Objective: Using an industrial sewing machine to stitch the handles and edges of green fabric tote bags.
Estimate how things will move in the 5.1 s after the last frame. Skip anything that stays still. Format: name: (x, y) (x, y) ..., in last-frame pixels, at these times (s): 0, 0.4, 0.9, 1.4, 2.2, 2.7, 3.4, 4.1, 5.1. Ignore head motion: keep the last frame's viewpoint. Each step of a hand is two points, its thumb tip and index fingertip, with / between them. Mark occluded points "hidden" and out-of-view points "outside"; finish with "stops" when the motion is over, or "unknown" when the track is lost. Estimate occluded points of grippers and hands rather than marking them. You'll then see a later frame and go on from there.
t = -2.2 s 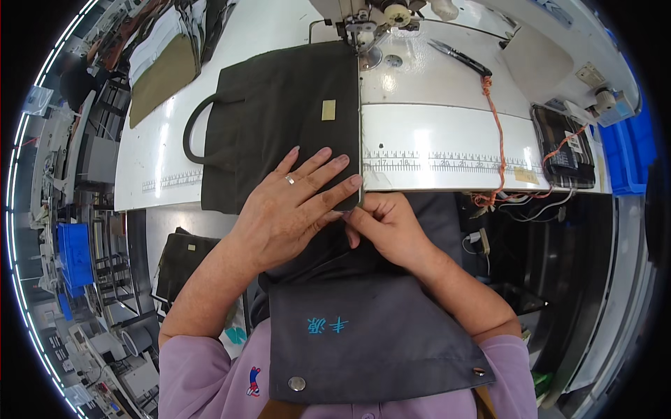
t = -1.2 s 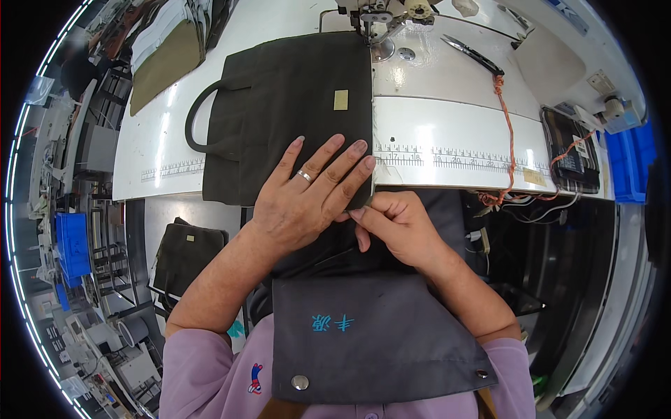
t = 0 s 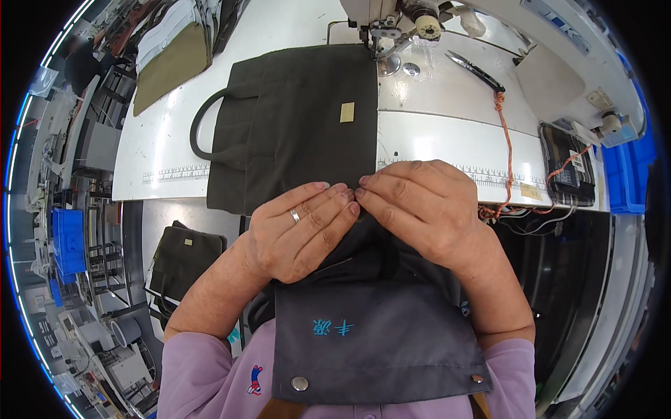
dark green tote bag panel with handle: (298, 128) (301, 129) (301, 125) (305, 79) (297, 48) (306, 53) (304, 43) (300, 43) (296, 51)
left hand: (337, 218)/(349, 205) (348, 215)/(362, 199) (371, 165)/(381, 121) (365, 100)/(372, 76) (355, 108)/(368, 91) (334, 120)/(371, 101) (332, 93)/(369, 88) (333, 88)/(368, 70) (335, 89)/(368, 71)
right hand: (383, 209)/(373, 192) (384, 216)/(383, 207) (394, 206)/(390, 197) (393, 146)/(397, 138) (386, 99)/(385, 88) (402, 104)/(399, 94) (401, 97)/(389, 88) (395, 86)/(386, 74) (394, 86)/(386, 77)

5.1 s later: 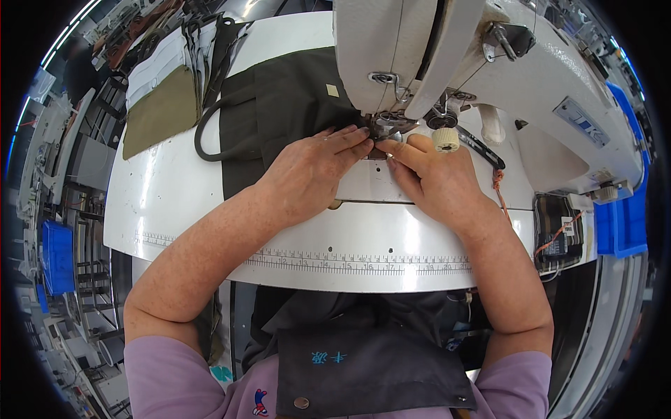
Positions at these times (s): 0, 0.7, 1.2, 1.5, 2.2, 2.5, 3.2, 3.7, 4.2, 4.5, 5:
dark green tote bag panel with handle: (291, 115) (291, 111) (279, 215) (282, 215) (287, 214) (290, 207) stops
left hand: (331, 161)/(367, 142) (333, 134)/(348, 112) (337, 206)/(303, 139) (359, 210)/(363, 152) (364, 204)/(371, 147) (365, 197)/(373, 140) (337, 232)/(372, 204) (317, 217)/(350, 194) (316, 215)/(348, 192) (336, 237)/(359, 192) (316, 244)/(370, 195)
right hand: (393, 161)/(385, 149) (393, 161)/(388, 148) (393, 162)/(384, 150) (389, 162)/(380, 151) (393, 159)/(387, 147) (396, 159)/(392, 147) (396, 167)/(392, 158) (395, 198)/(392, 178) (376, 190)/(372, 175) (385, 203)/(383, 196) (394, 210)/(395, 206)

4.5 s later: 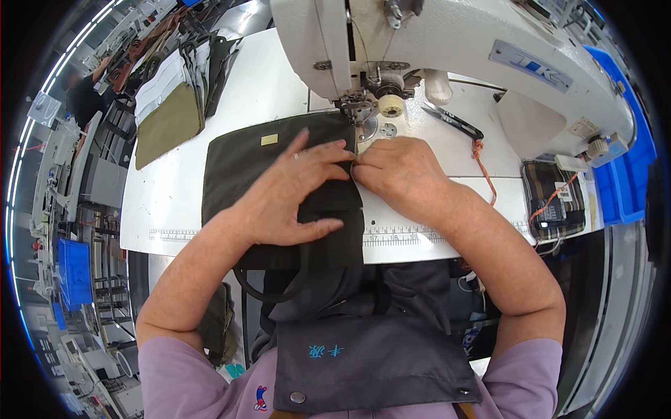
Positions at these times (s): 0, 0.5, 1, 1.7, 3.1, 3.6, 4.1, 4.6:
dark green tote bag panel with handle: (283, 191) (282, 191) (281, 167) (283, 142) (283, 140) (281, 138) (282, 117) (279, 113)
left hand: (327, 217)/(343, 174) (309, 225)/(355, 177) (309, 191)/(350, 148) (333, 157)/(352, 145) (337, 161)/(348, 149) (353, 184)/(350, 149) (347, 150)/(348, 124) (341, 145)/(342, 122)
right hand: (370, 183)/(367, 177) (378, 189)/(379, 184) (376, 171)/(366, 150) (373, 166)/(374, 163) (374, 174)/(370, 160) (375, 164)/(369, 150) (374, 157)/(371, 134) (376, 153)/(373, 137)

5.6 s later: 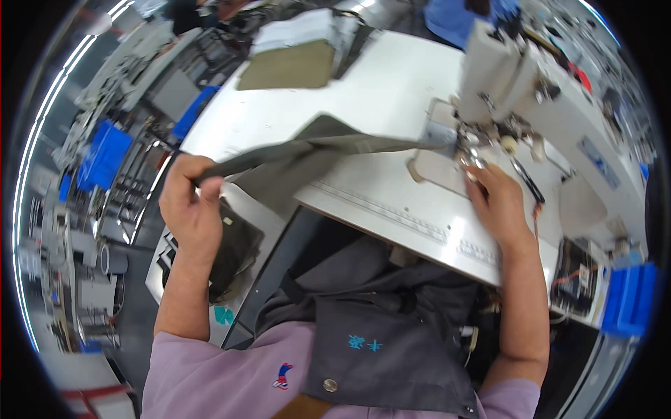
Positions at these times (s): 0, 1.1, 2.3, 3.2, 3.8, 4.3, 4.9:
dark green tote bag panel with handle: (299, 159) (198, 207) (223, 217) (347, 169) (363, 166) (369, 164) (373, 163)
black thread snips on orange cord: (526, 179) (526, 179) (526, 179) (526, 179) (534, 184) (539, 187) (452, 208)
left hand: (226, 177)/(217, 169) (136, 221)/(151, 228) (161, 178)/(177, 194) (340, 252)/(331, 233) (399, 204)/(409, 194) (412, 203)/(422, 194) (418, 200)/(425, 192)
right hand: (471, 183)/(468, 171) (496, 181)/(488, 170) (485, 182)/(479, 172) (469, 190)/(471, 188) (501, 195)/(504, 180) (537, 196)/(539, 181) (446, 220)/(453, 205)

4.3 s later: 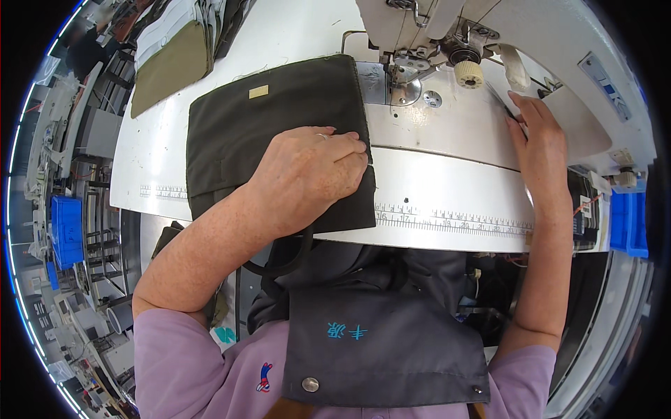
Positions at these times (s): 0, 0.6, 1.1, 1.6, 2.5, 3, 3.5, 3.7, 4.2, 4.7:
black thread snips on orange cord: (512, 108) (401, 172) (398, 169) (403, 165) (427, 151) (394, 209) (392, 207) (392, 207) (399, 190) (392, 159)
left hand: (350, 173)/(358, 159) (357, 167)/(361, 156) (352, 167)/(362, 161) (356, 160)/(362, 156) (356, 165)/(362, 158) (349, 165)/(364, 151) (344, 171)/(359, 159) (347, 167)/(358, 153) (348, 154)/(353, 147) (348, 157)/(355, 150)
right hand: (512, 119)/(510, 100) (398, 187)/(404, 163) (400, 186)/(405, 171) (397, 177)/(412, 168) (412, 162)/(432, 155) (389, 220)/(376, 177) (388, 217)/(378, 175) (388, 218)/(377, 175) (389, 207)/(389, 172) (388, 174)/(391, 154)

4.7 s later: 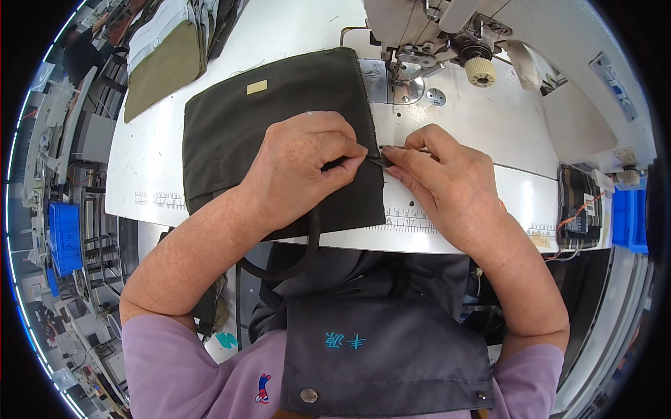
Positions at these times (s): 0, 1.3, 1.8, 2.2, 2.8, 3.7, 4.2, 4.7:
dark green tote bag panel with handle: (281, 142) (301, 100) (300, 81) (302, 79) (305, 77) stops
black thread snips on orange cord: (396, 160) (420, 115) (421, 102) stops
left hand: (350, 159)/(357, 152) (386, 138)/(389, 106) (377, 98)/(383, 89) (379, 97)/(372, 95) (373, 99)/(376, 92) (367, 106)/(378, 95) (379, 119)/(383, 100) (379, 111)/(383, 91)
right hand: (391, 177)/(394, 156) (420, 130)/(421, 109) (419, 114)/(428, 99) (417, 115)/(422, 102) (417, 118)/(422, 109) (415, 115)/(424, 111) (414, 113)/(425, 107) (416, 111)/(424, 105)

